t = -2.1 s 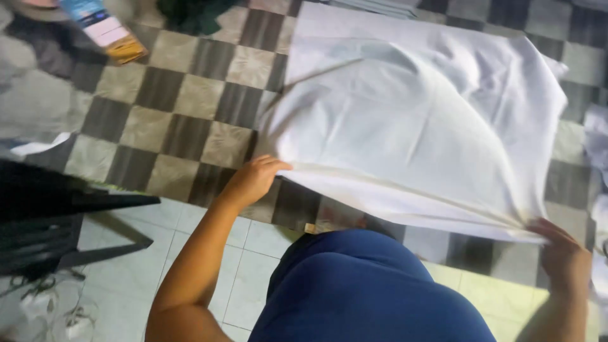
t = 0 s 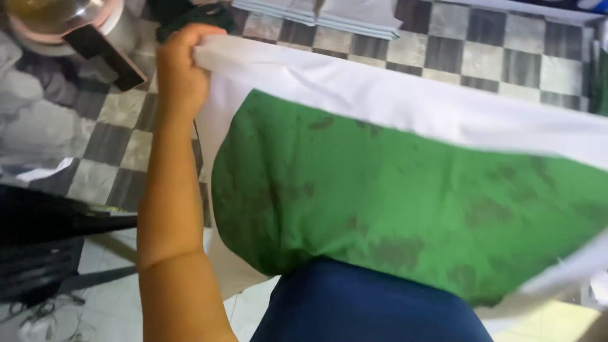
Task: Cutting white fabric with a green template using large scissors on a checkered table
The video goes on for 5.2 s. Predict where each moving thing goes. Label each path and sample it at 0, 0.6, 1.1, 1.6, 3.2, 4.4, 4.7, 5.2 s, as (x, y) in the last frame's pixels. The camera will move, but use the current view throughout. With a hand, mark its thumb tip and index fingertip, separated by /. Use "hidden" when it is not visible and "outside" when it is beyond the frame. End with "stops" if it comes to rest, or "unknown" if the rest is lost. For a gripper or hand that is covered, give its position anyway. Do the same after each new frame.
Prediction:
white fabric with green printed panel: (399, 185) (380, 151) (376, 157) (375, 153) (406, 131) (394, 149) (388, 146) (390, 140)
left hand: (204, 57)/(219, 31) (266, 152)/(267, 133) (241, 184)/(245, 180) (234, 193)/(243, 188) (205, 175)/(232, 158) (256, 108)/(256, 107) (263, 88)/(259, 93) (263, 82)/(260, 86)
right hand: (604, 97)/(601, 85) (480, 216)/(496, 192) (446, 278)/(444, 257) (487, 276)/(474, 269) unknown

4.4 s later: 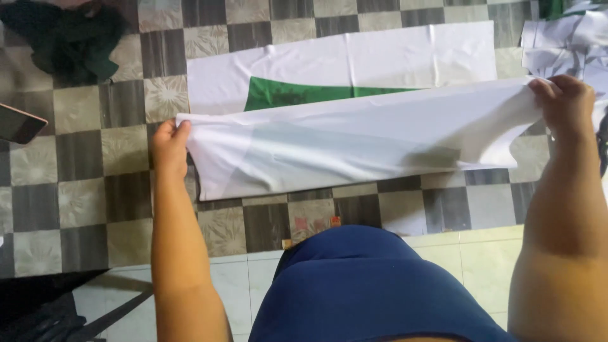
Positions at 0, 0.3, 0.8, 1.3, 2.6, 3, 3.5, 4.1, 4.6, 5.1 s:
white fabric with green printed panel: (351, 123) (345, 119) (346, 110) (341, 109) (335, 107) (347, 92) (347, 97) (350, 108) stops
large black scissors: (595, 150) (595, 150) (595, 150) (595, 150) (595, 150) (595, 150) (595, 150) (595, 150) (603, 134) (602, 139)
left hand: (188, 126)/(187, 124) (190, 96)/(189, 104) (189, 88)/(187, 94) (187, 89)/(185, 94) (185, 92)/(181, 95) (266, 103)/(255, 84) (222, 146)/(206, 124) (219, 189)/(198, 171) (302, 197)/(281, 176) (393, 180)/(389, 153)
right hand: (534, 85)/(540, 89) (505, 52)/(511, 65) (489, 25)/(490, 34) (480, 17)/(481, 24) (469, 29)/(482, 25) (432, 67)/(438, 47) (441, 114)/(461, 92) (534, 158)/(556, 146) (581, 151)/(590, 154) (584, 159)/(592, 163)

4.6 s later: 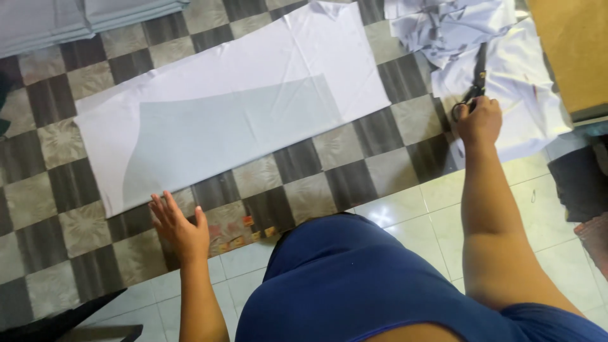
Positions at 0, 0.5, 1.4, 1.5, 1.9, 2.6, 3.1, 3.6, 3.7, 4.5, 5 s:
large black scissors: (477, 85) (481, 90) (396, 169) (390, 169) (373, 163) (371, 161) (371, 165) (368, 162) (368, 159) (367, 163) (360, 144)
left hand: (196, 209)/(163, 194) (282, 173)/(261, 149) (340, 144)/(344, 130) (340, 144)/(344, 129) (338, 144)/(344, 128) (339, 144)/(348, 126) (336, 147)/(344, 129) stops
right hand: (462, 106)/(472, 106) (470, 112)/(480, 115) (410, 180)/(407, 189) (402, 181)/(400, 188) (378, 176)/(378, 183) (373, 173)/(373, 179) (372, 180)/(372, 186) (371, 175)/(372, 183) (370, 174)/(372, 182) (368, 179)/(371, 184) (363, 155)/(365, 165)

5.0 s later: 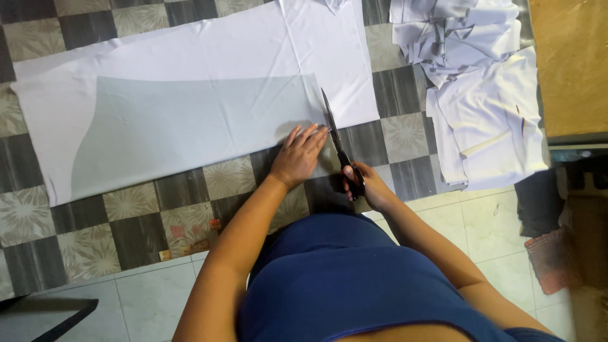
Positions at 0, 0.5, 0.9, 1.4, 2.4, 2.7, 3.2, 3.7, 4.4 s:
large black scissors: (341, 152) (337, 148) (337, 144) (330, 120) (323, 93) (322, 82) (314, 65) (310, 39) (410, 97)
white fabric offcut: hidden hidden hidden hidden hidden hidden hidden (338, 31) (345, 49)
left hand: (315, 153)/(327, 135) (315, 151)/(327, 132) (316, 150)/(327, 132) (316, 150)/(325, 136) (314, 146)/(324, 132) (316, 146)/(324, 136) (316, 143)/(325, 132) (316, 144)/(326, 131) (344, 127)/(350, 117)
right hand: (343, 167)/(343, 176) (336, 165)/(337, 171) (339, 160)/(340, 167) (330, 137)/(332, 147) (321, 108)/(327, 122) (322, 94)/(326, 109) (311, 77)/(317, 92) (307, 47)/(314, 66) (400, 119)/(403, 125)

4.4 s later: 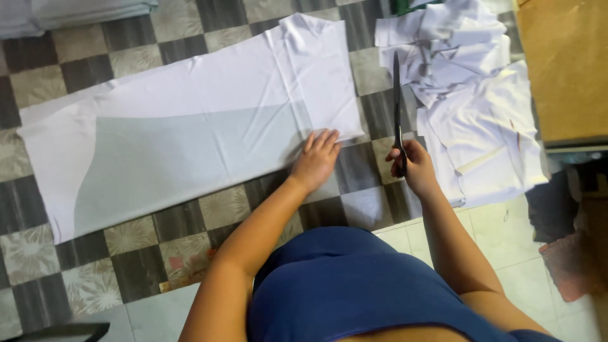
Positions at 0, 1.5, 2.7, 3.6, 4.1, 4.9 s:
white fabric with green printed panel: (181, 138) (181, 138) (181, 138) (181, 138) (188, 145) (164, 157)
large black scissors: (398, 123) (560, 241) (339, 180) (156, 281) (91, 295) (71, 279)
white fabric offcut: (331, 81) (503, 131) (460, 168) hidden hidden hidden
left hand: (335, 154)/(341, 144) (503, 89)/(526, 90) (146, 271)/(126, 262) (52, 245)/(49, 242) (53, 241)/(45, 237) (36, 244)/(29, 244)
right hand: (389, 146)/(394, 150) (534, 254)/(528, 254) (353, 215)/(357, 202) (160, 304)/(178, 293) (91, 317)/(107, 316) (56, 311)/(75, 306)

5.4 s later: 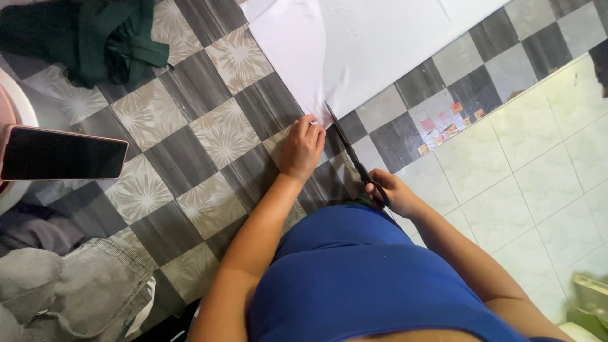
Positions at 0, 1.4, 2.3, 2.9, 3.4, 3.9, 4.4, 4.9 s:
white fabric with green printed panel: (371, 38) (369, 43) (364, 43) (367, 43) (375, 21) (374, 21) (392, 19) (389, 20)
large black scissors: (357, 161) (348, 151) (333, 141) (332, 144) (339, 137) (333, 126) (330, 119) (330, 114)
right hand: (363, 186)/(364, 189) (360, 172)/(355, 181) (333, 163)/(331, 172) (334, 161)/(329, 170) (352, 163)/(344, 174) (344, 142)/(332, 158) (344, 134)/(329, 149) (343, 130)/(322, 144)

